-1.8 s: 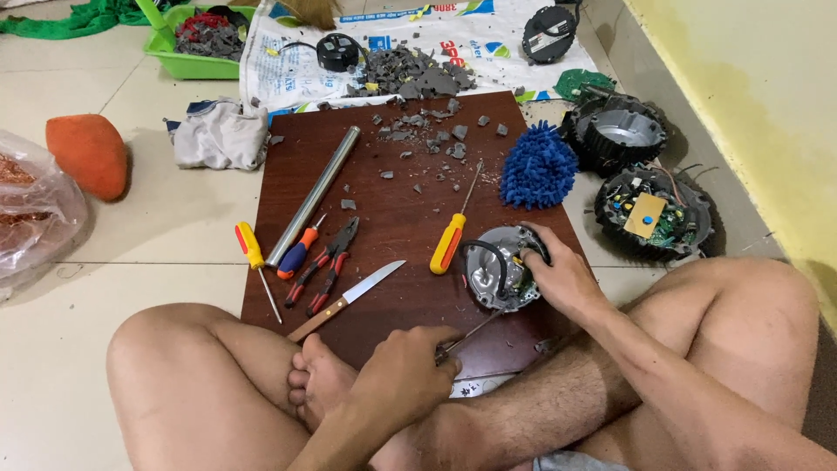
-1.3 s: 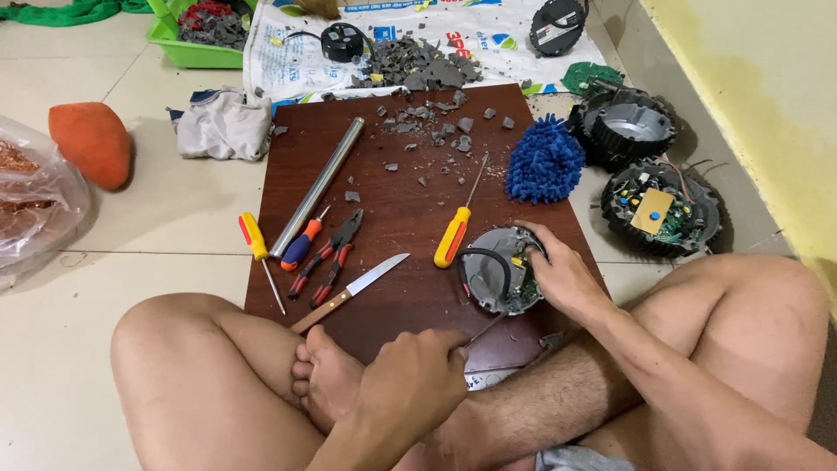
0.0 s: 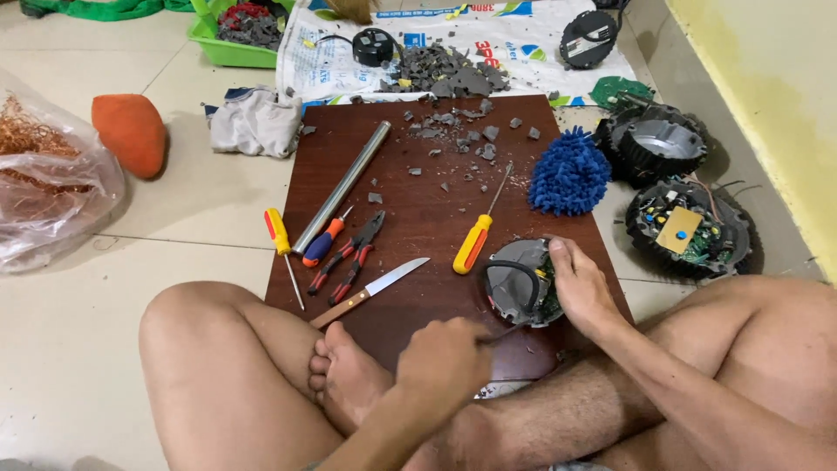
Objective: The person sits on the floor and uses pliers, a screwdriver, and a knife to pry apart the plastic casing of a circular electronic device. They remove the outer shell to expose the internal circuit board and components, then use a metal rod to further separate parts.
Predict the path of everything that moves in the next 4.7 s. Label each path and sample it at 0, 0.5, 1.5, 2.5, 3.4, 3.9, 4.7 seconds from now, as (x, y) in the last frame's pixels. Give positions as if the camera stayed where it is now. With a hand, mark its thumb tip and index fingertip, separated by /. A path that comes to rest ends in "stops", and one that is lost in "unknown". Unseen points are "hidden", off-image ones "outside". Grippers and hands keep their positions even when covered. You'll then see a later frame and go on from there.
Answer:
round finned device housing with gray filling and black cable: (526, 281) (525, 272) (542, 273) stops
long screwdriver with dark handle: (492, 340) (482, 335) (487, 341) (473, 328) stops
left hand: (476, 358)/(486, 349) (465, 352)/(465, 356) (476, 355)/(483, 345) (462, 339)/(472, 333) (466, 344)/(474, 338) (466, 343)/(476, 338) (465, 336)/(473, 333)
right hand: (559, 245)/(550, 240) (567, 243)/(570, 243) (568, 285)/(581, 267) (548, 311)/(565, 318) (556, 313)/(569, 317) (541, 315)/(566, 318) (570, 294)/(592, 263)

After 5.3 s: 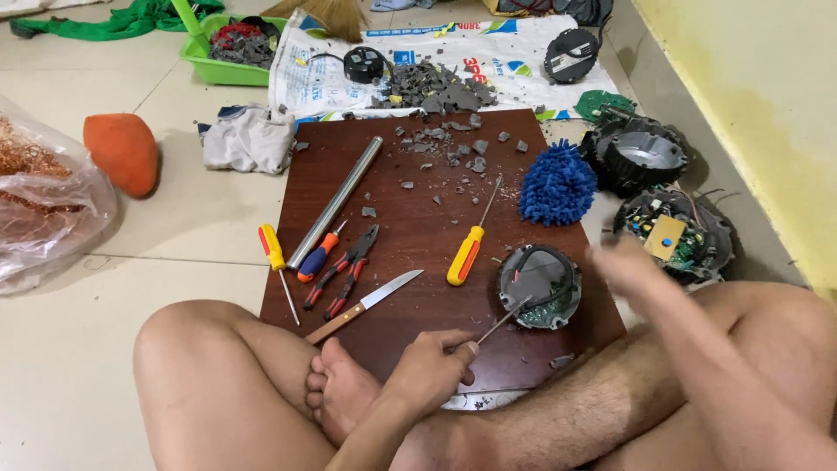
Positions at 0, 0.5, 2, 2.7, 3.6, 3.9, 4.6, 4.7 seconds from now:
round finned device housing with gray filling and black cable: (539, 285) (515, 261) (509, 287) (512, 283) (505, 275) (507, 275) (508, 282) (508, 283)
long screwdriver with dark handle: (480, 341) (466, 330) hidden (497, 350) (485, 343) (486, 344) (482, 352) (483, 352)
left hand: (466, 350)/(476, 348) (456, 339)/(463, 331) (528, 374)/(526, 382) (479, 378)/(494, 355) (476, 354)/(485, 345) (474, 354)/(486, 344) (471, 365)/(480, 355) (471, 367)/(483, 353)
right hand: (592, 258)/(623, 240) (539, 272)/(552, 261) (526, 247)/(531, 251) (528, 243)/(539, 248) (539, 311)/(549, 291) (533, 307)/(543, 287) (532, 311)/(546, 304) (533, 309)/(547, 306)

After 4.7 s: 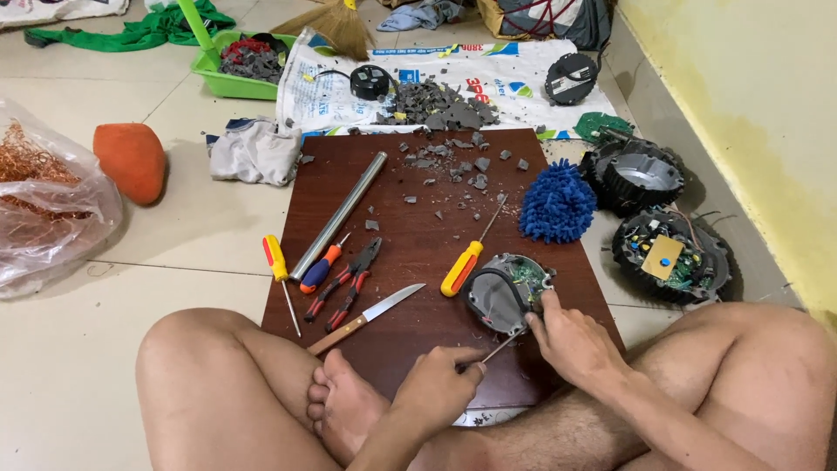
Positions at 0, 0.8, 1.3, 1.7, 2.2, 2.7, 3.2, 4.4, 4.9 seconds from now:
long screwdriver with dark handle: (485, 360) (487, 360) (487, 354) (492, 354) (476, 363) (469, 347) (498, 348) (481, 365) (480, 364)
left hand: (474, 374)/(485, 361) (475, 372)/(485, 367) (478, 364)/(486, 361) (480, 366)/(490, 363) (469, 383)/(479, 360) (456, 365)/(463, 355) (483, 367)/(486, 364) (479, 382)/(488, 370) (486, 373)/(477, 375)
right hand: (534, 318)/(548, 315) (536, 335)/(545, 320) (540, 324)/(544, 308) (526, 191)/(523, 184) (544, 274)/(545, 281) (542, 278)/(555, 264) (541, 268)/(542, 266) (552, 267)/(537, 270) (540, 277)/(537, 269)

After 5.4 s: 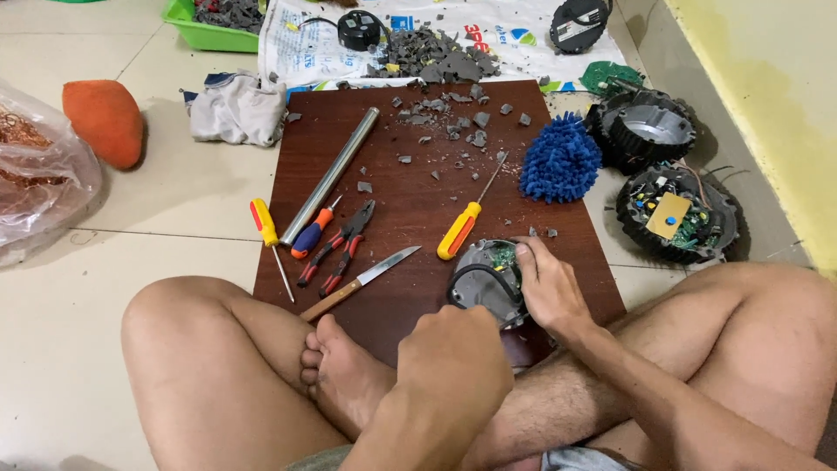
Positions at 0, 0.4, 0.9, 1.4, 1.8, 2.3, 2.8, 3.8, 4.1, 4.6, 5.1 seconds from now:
round finned device housing with gray filling and black cable: (494, 281) (516, 269) (523, 274) (522, 295) (527, 299) (531, 287) (525, 285) (531, 277) (535, 277) (534, 273) (529, 268)
long screwdriver with dark handle: (477, 335) (477, 334) (493, 321) (488, 331) (498, 334) (510, 338) (474, 321) (508, 304) (526, 299) (529, 303) (502, 304)
left hand: (482, 357)/(475, 356) (461, 349)/(467, 340) (479, 335)/(482, 344) (470, 351)/(472, 352) (488, 348)/(482, 347) (497, 358)/(508, 345) (459, 333)/(471, 323) (489, 335)/(497, 337) (519, 334)/(516, 337) (530, 330)/(527, 325) (482, 338)/(494, 309)
right hand: (525, 251)/(519, 245) (558, 233)/(572, 245) (562, 252)/(558, 231) (548, 256)/(566, 261) (560, 263)/(552, 272) (578, 263)/(573, 268) (554, 261)/(581, 275) (564, 264)/(549, 281) (564, 257)/(551, 283) (574, 263)/(574, 275) (559, 243)/(562, 247)

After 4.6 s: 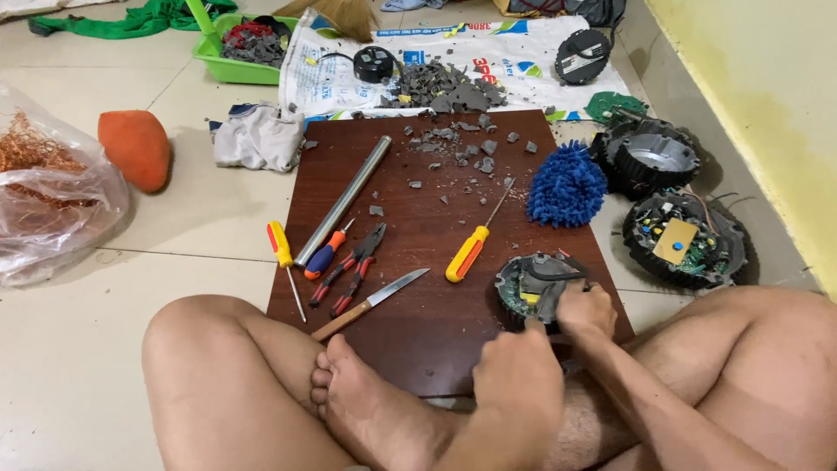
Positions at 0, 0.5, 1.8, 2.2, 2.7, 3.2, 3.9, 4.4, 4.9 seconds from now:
round finned device housing with gray filling and black cable: (539, 292) (533, 287) (540, 279) (529, 285) (525, 286) (526, 295) (513, 299) stops
long screwdriver with dark handle: (534, 322) (507, 323) (540, 305) (510, 306) (499, 314) (504, 314) (495, 321) (472, 325) (478, 339)
left hand: (534, 349)/(532, 344) (487, 356)/(499, 327) (535, 332)/(541, 326) (496, 341)/(500, 336) (475, 362)/(486, 333) (496, 334)/(503, 322) (474, 350)/(486, 328) (463, 351)/(472, 338) (464, 362)/(466, 362)
right hand: (579, 282)/(579, 293) (563, 262)/(566, 266) (580, 267)/(572, 293) (570, 268)/(569, 283) (567, 268)/(560, 275) (572, 308)/(558, 298) (550, 280)/(544, 290) (542, 280)/(537, 291) (541, 271)/(537, 276)

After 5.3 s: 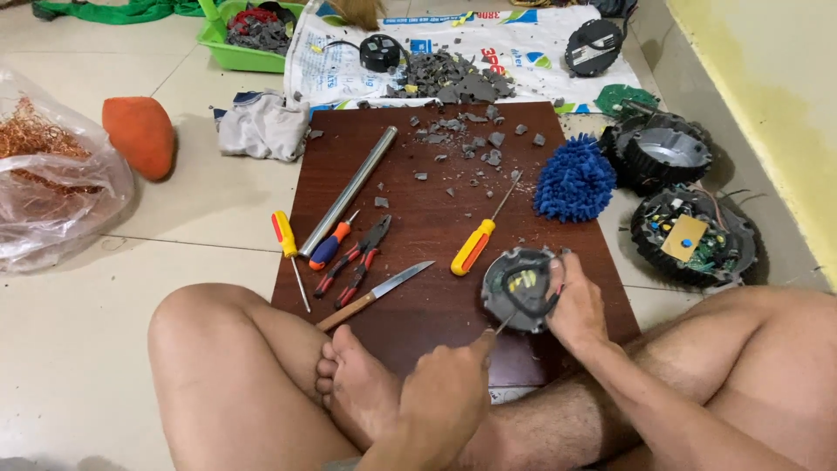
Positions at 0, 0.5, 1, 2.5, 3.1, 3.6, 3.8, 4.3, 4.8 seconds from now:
long screwdriver with dark handle: (497, 332) (499, 330) (494, 330) (486, 331) (504, 308) (502, 309) (504, 311) (479, 326) (477, 327)
left hand: (477, 372)/(486, 344) (479, 364)/(488, 332) (476, 358)/(486, 334) (474, 368)/(479, 354) (502, 327)/(503, 328) (493, 347)/(497, 342) (497, 354)/(501, 328) (471, 343)/(475, 348) (455, 365)/(461, 351)
right hand: (556, 265)/(551, 270) (545, 289)/(573, 277) (542, 280)/(546, 272) (548, 272)/(550, 269) (565, 267)/(565, 275) (564, 267)/(566, 272) (565, 266)/(568, 267) (549, 267)/(548, 271) (543, 268)/(541, 264)

